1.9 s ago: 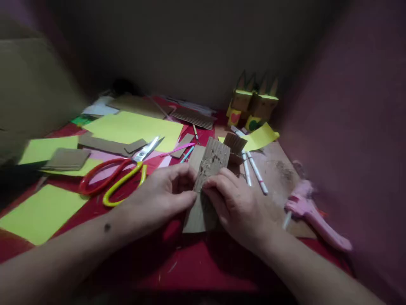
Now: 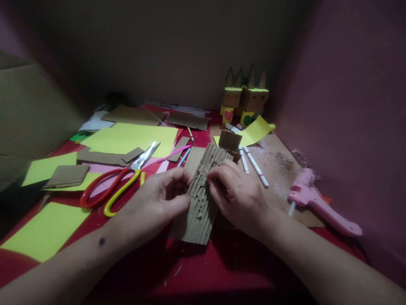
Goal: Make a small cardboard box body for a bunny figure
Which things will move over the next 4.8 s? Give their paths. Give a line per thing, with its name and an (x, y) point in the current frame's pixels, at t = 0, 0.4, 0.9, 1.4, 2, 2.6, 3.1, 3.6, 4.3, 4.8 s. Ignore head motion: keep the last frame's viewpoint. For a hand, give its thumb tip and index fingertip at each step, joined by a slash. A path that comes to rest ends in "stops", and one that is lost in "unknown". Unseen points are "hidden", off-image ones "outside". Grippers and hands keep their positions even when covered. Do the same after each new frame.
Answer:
peeled corrugated cardboard rectangle: (204, 193) (199, 204) (199, 211) (197, 205) (200, 201) (211, 188) (207, 202) (205, 207) (215, 211) (214, 208)
left hand: (197, 200)/(199, 194) (199, 197)/(211, 193) (199, 202)/(209, 197) (196, 196)/(208, 191) (196, 194)/(207, 190) (198, 181)/(200, 173) (194, 178)/(196, 182) (189, 177)/(189, 184) (195, 188)/(194, 195) (194, 185)/(199, 190)
right hand: (210, 178)/(207, 184) (209, 187)/(209, 197) (210, 187)/(210, 197) (207, 185)/(205, 190) (229, 162)/(225, 168) (211, 167)/(208, 164) (204, 175)/(197, 181) (201, 180)/(197, 189) (205, 182)/(201, 178) (206, 181)/(202, 182)

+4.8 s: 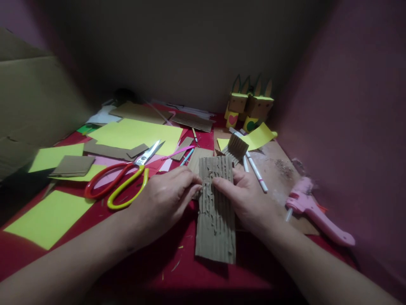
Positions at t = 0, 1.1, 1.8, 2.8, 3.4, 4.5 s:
peeled corrugated cardboard rectangle: (216, 208) (219, 217) (218, 212) (219, 219) (220, 214) (219, 213)
left hand: (198, 184)/(202, 189) (198, 189)/(195, 201) (201, 185)/(204, 185) (198, 193)/(202, 197) (200, 192)/(198, 199) (198, 184)/(193, 198)
right hand: (210, 181)/(206, 181) (214, 185)/(208, 180) (215, 183)/(210, 172) (214, 187)/(212, 188) (215, 186)/(215, 186) (210, 184)/(208, 173)

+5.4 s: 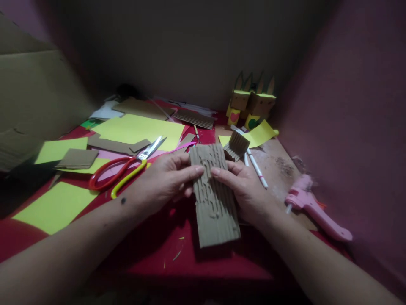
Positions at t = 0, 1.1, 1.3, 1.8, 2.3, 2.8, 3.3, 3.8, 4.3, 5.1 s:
peeled corrugated cardboard rectangle: (213, 195) (205, 163) (204, 163) (210, 158) (217, 154) (210, 156) (205, 163) (206, 163) (216, 156) (207, 161)
left hand: (209, 170)/(205, 175) (202, 179)/(202, 182) (199, 174)/(197, 184) (198, 177)/(192, 186) (196, 182)/(195, 195) (200, 175)/(203, 174) (201, 180)/(200, 181) (202, 179)/(200, 184) (193, 177)/(188, 187) (197, 167)/(201, 170)
right hand: (209, 169)/(206, 168) (208, 173)/(201, 177) (206, 172)/(201, 179) (212, 167)/(204, 171) (218, 162)/(207, 168) (214, 166)/(207, 175) (211, 173)/(205, 182) (211, 173)/(206, 182) (220, 162)/(214, 170) (212, 169)/(209, 178)

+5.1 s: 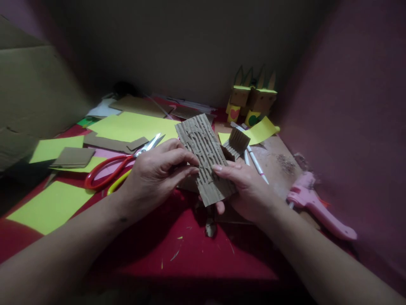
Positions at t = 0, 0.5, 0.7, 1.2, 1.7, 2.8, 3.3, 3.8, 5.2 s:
peeled corrugated cardboard rectangle: (205, 158) (203, 162) (210, 155) (213, 147) (214, 146) (214, 148) (205, 156) (208, 153) (213, 152)
left hand: (195, 165)/(199, 168) (191, 167)/(192, 176) (187, 157)/(184, 169) (200, 172)/(203, 176) (198, 171)/(200, 179) (198, 167)/(200, 175) (197, 166)/(202, 164) (197, 169)/(197, 175) (204, 174)/(209, 174)
right hand: (211, 167)/(207, 177) (210, 167)/(207, 180) (216, 161)/(210, 170) (212, 161)/(206, 168) (212, 162)/(205, 165) (211, 161)/(204, 163) (205, 171)/(197, 171) (207, 168)/(200, 169) (211, 162)/(211, 170)

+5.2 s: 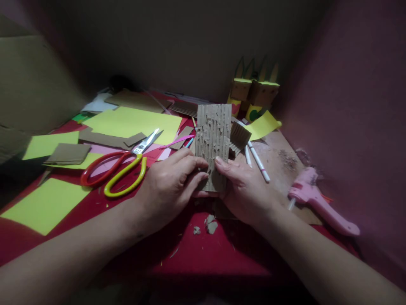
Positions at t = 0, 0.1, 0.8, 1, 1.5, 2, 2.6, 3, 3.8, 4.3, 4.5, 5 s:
peeled corrugated cardboard rectangle: (213, 147) (210, 150) (211, 145) (214, 146) (215, 146) (210, 149) (213, 148) (212, 147) (213, 145) (212, 147) (218, 143) (220, 138)
left hand: (203, 170)/(209, 170) (203, 170)/(206, 175) (204, 173)/(203, 181) (203, 171)/(203, 178) (205, 184)/(202, 201) (203, 168)/(202, 175) (195, 171)/(195, 176) (197, 167)/(195, 173) (195, 169)/(199, 172) (192, 170)/(190, 180) (186, 171)/(182, 183) (199, 169)/(201, 173)
right hand: (211, 158)/(211, 166) (211, 159)/(209, 167) (212, 157)/(211, 169) (213, 154)/(210, 160) (214, 155)/(211, 160) (211, 160)/(207, 170) (214, 156)/(202, 154) (211, 159)/(202, 159) (214, 155)/(201, 151) (213, 156)/(204, 159) (219, 152)/(209, 152) (218, 151)/(210, 153)

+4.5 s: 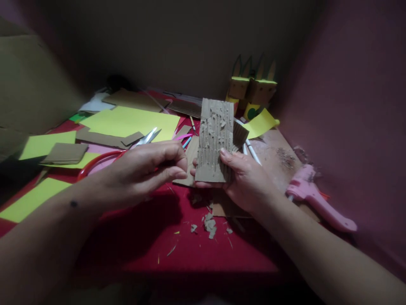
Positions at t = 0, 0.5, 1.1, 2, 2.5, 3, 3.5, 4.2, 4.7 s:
peeled corrugated cardboard rectangle: (215, 141) (217, 135) (224, 135) (222, 135) (223, 135) (222, 134) (223, 133) (222, 135) (219, 135)
left hand: (182, 168)/(178, 180) (196, 166)/(198, 171) (197, 164)/(197, 170) (191, 159)/(188, 168) (195, 174)/(193, 188) (195, 162)/(195, 171) (194, 186)/(186, 202) (199, 165)/(202, 161) (200, 166)/(202, 165)
right hand: (217, 150)/(206, 150) (215, 148)/(207, 150) (219, 146)/(212, 147) (223, 146)/(214, 146) (220, 146)/(213, 149) (218, 145)/(210, 148) (223, 144)/(215, 149) (217, 147)/(208, 150) (216, 148)/(207, 155)

